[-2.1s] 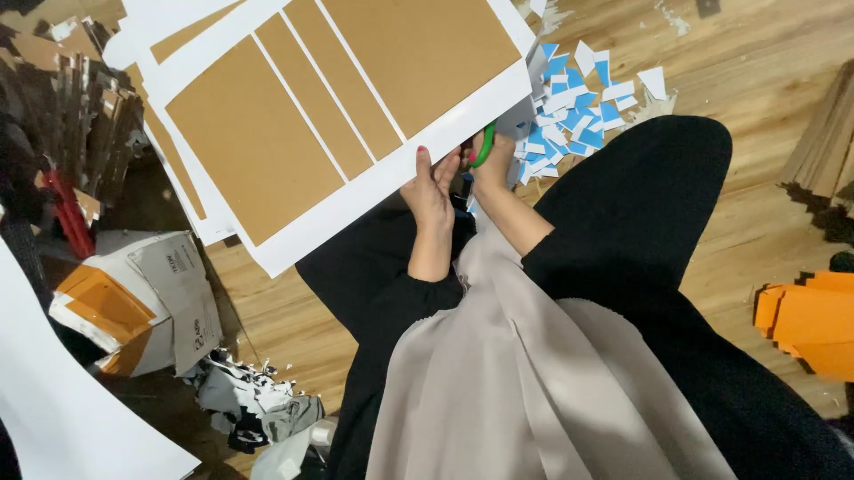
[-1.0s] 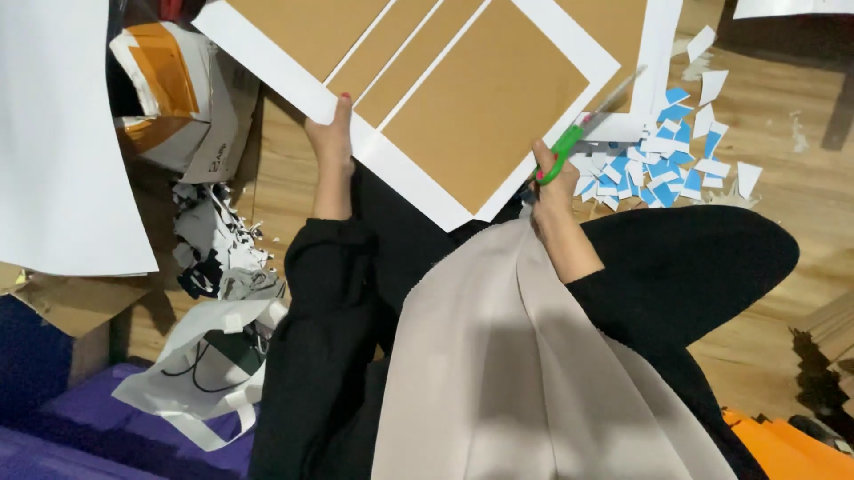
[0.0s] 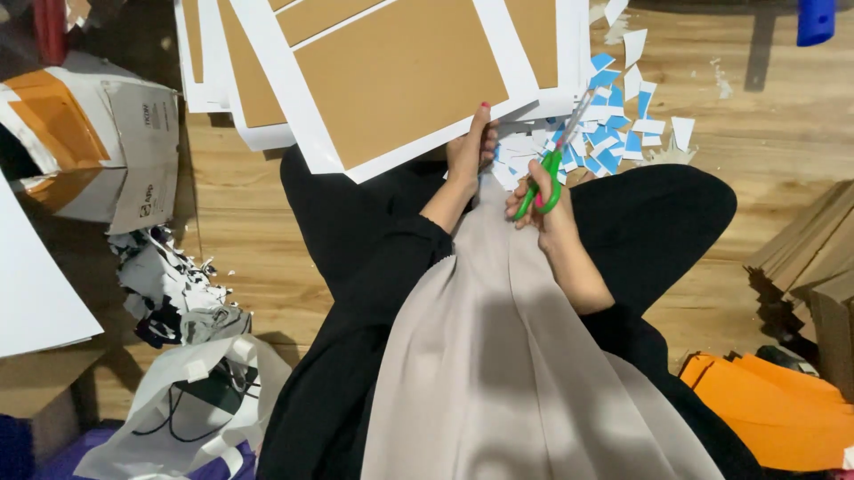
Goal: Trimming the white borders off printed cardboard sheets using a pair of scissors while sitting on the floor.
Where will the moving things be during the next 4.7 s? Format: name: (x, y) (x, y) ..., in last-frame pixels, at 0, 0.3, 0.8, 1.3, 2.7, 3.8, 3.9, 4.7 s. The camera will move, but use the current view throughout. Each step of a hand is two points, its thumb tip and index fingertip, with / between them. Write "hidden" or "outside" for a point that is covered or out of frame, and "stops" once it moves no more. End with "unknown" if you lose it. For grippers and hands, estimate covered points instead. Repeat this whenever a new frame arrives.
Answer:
green-handled scissors: (555, 156) (512, 165) (516, 161) (509, 137) (507, 129) (531, 113) (533, 114) (536, 141)
white sheet with brown cardboard panels: (374, 47) (384, 43) (381, 43) (377, 46) (372, 42) outside outside (382, 48)
left hand: (486, 107)/(494, 125) (487, 89)/(493, 94) (484, 90)/(484, 88) (481, 92)/(483, 91) (476, 85)/(485, 96) (339, 117)/(320, 110) (343, 123)/(323, 117) (393, 186)/(373, 183)
right hand: (536, 161)/(520, 192) (496, 180)/(488, 212) (497, 180)/(494, 209) (491, 160)/(494, 187) (488, 147)/(493, 185) (513, 130)/(509, 171) (518, 130)/(511, 171) (519, 139)/(511, 170)

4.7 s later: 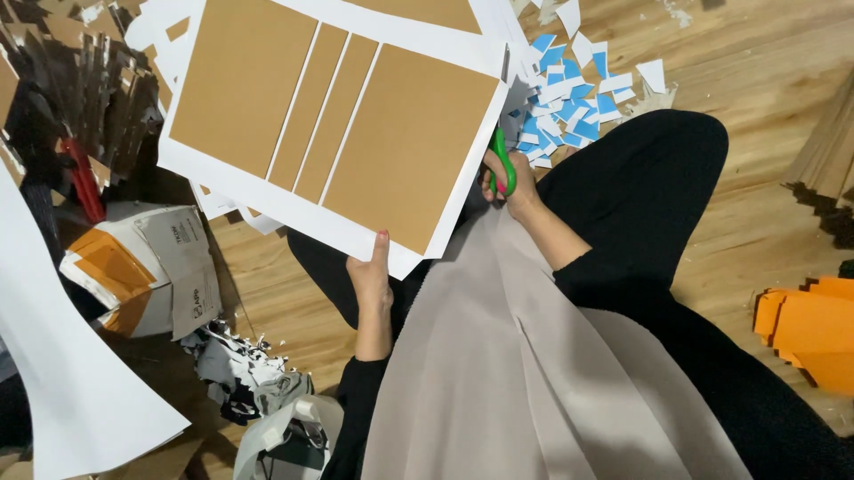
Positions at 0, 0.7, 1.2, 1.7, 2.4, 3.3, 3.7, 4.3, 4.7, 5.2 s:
green-handled scissors: (499, 144) (497, 148) (498, 146) (498, 141) (546, 95) (507, 128) (499, 134) (489, 146) stops
white sheet with brown cardboard panels: (334, 120) (333, 121) (331, 127) (328, 131) (322, 126) (335, 124) (315, 148) (327, 149) (320, 156) (322, 159)
left hand: (384, 230)/(369, 233) (385, 231)/(376, 231) (380, 238)/(369, 239) (376, 242)/(365, 244) (219, 241)/(198, 233) (397, 181)/(408, 180) (396, 180)/(418, 169) (435, 110)/(455, 115) (434, 119)/(449, 118) (437, 124)/(450, 120)
right hand: (482, 148)/(487, 178) (482, 157)/(485, 180) (481, 156)/(487, 180) (484, 155)/(489, 178) (526, 106)/(524, 134) (491, 137)/(492, 166) (486, 136)/(474, 165) (475, 171)/(488, 199) (478, 170)/(495, 197) (478, 173)/(497, 201)

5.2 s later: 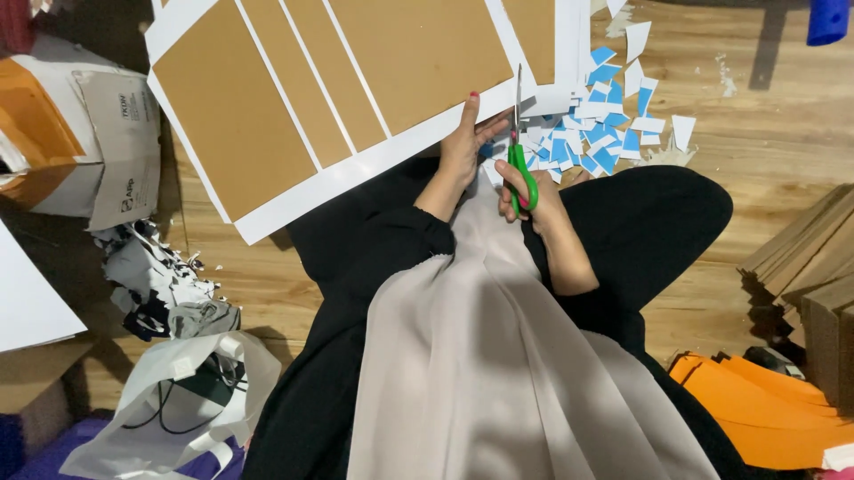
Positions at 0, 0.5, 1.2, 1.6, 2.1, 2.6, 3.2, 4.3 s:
left hand: (473, 93)/(483, 94) (470, 96)/(480, 95) (471, 99)/(476, 97) (472, 101)/(479, 101) (474, 99)/(486, 105) (475, 99)/(487, 103) (475, 97)/(490, 102) (464, 106)/(473, 113)
right hand: (499, 163)/(505, 199) (500, 166)/(507, 201) (498, 166)/(505, 202) (499, 158)/(506, 197) (498, 153)/(503, 191) (499, 154)/(504, 191) (499, 149)/(504, 187) (493, 133)/(486, 168)

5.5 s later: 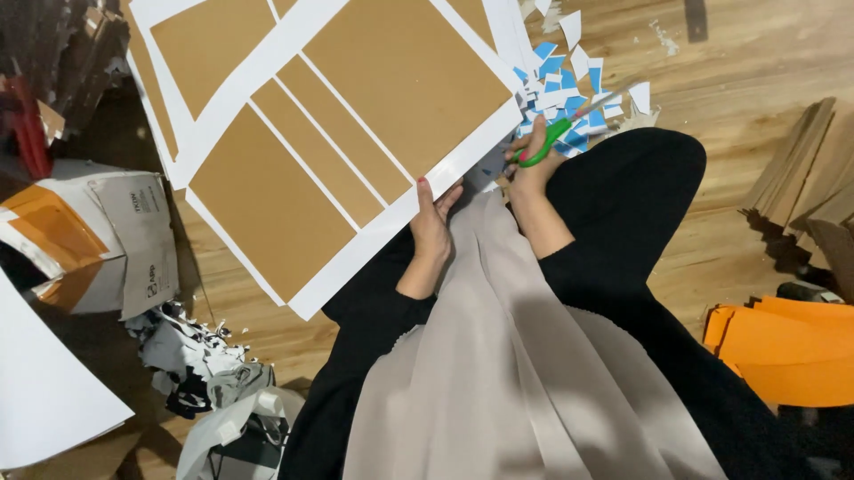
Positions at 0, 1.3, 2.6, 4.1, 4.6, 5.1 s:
green-handled scissors: (563, 124) (464, 179) (460, 164) (455, 161) (453, 160) (465, 142)
white sheet with brown cardboard panels: (340, 140) (315, 107) (319, 117) (314, 114) (314, 113) (310, 78)
left hand: (415, 173)/(439, 173) (431, 119)/(425, 119) (429, 123)/(425, 123) (429, 124)/(432, 124) (428, 126)/(433, 127) (320, 197)/(337, 188)
right hand: (548, 113)/(520, 144) (450, 196)/(462, 226) (449, 185)/(470, 212) (443, 179)/(463, 211) (442, 179)/(461, 210) (451, 163)/(461, 197)

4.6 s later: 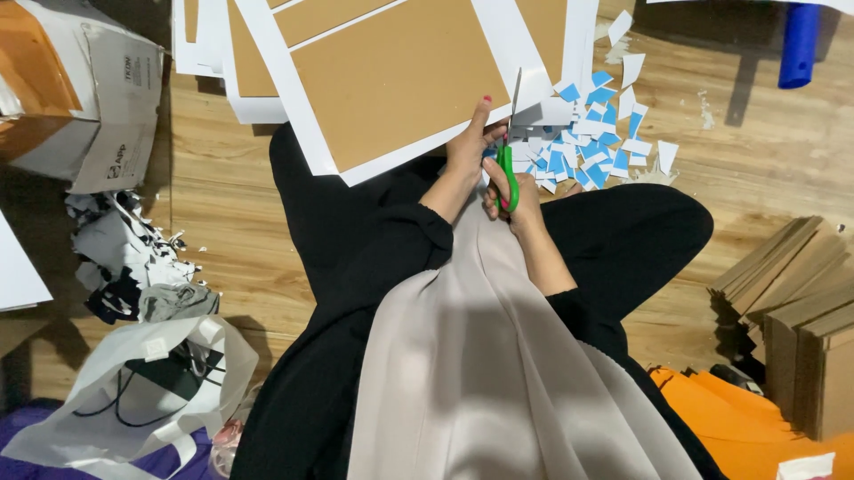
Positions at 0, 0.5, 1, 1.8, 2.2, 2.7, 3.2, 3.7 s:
green-handled scissors: (506, 144) (526, 131) (545, 138) (556, 142) (553, 140) (560, 140) (561, 141) (627, 131)
white sheet with brown cardboard panels: (371, 40) outside (397, 11) (424, 23) (422, 22) (422, 25) (425, 25) (411, 42)
left hand: (486, 100)/(486, 103) (357, 132)/(375, 130) (415, 188)/(431, 199) (455, 200)/(469, 211) (454, 203)/(469, 212) (456, 207)/(469, 216) (456, 208)/(468, 217) (414, 225)/(422, 231)
right hand: (487, 159)/(493, 198) (504, 147)/(500, 185) (522, 144)/(515, 178) (534, 143)/(523, 170) (535, 146)/(528, 169) (542, 144)/(534, 165) (541, 147)/(535, 164) (613, 116)/(589, 137)

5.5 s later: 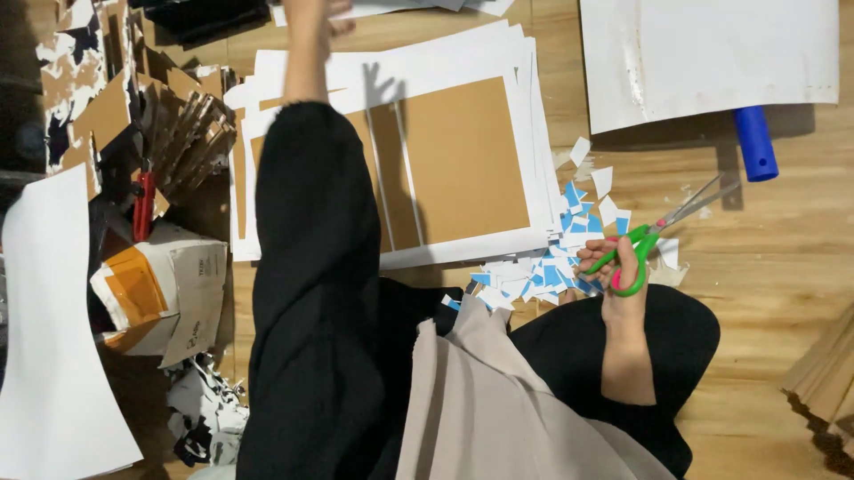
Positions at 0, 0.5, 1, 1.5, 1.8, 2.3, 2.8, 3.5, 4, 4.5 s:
green-handled scissors: (650, 233) (598, 235) (559, 259) (584, 257) (583, 234) (570, 214) (525, 263) (524, 256) (524, 258) (528, 252)
white sheet with brown cardboard panels: (387, 167) (396, 169) (403, 175) (395, 172) (378, 189) (390, 180) stops
left hand: outside (471, 228)/(471, 198) (463, 231)/(467, 202) (447, 251)/(456, 230) (427, 280)/(436, 271) (485, 230)/(496, 230) (498, 211)/(498, 213) (494, 218)/(502, 221) stops
right hand: (630, 233)/(593, 240) (581, 239)/(553, 254) (541, 260)/(520, 276) (563, 254)/(541, 263) (545, 245)/(550, 248) (540, 234)/(543, 242) (506, 274)/(507, 298) (505, 270)/(507, 294) (507, 271)/(509, 300) (510, 262)/(512, 292)

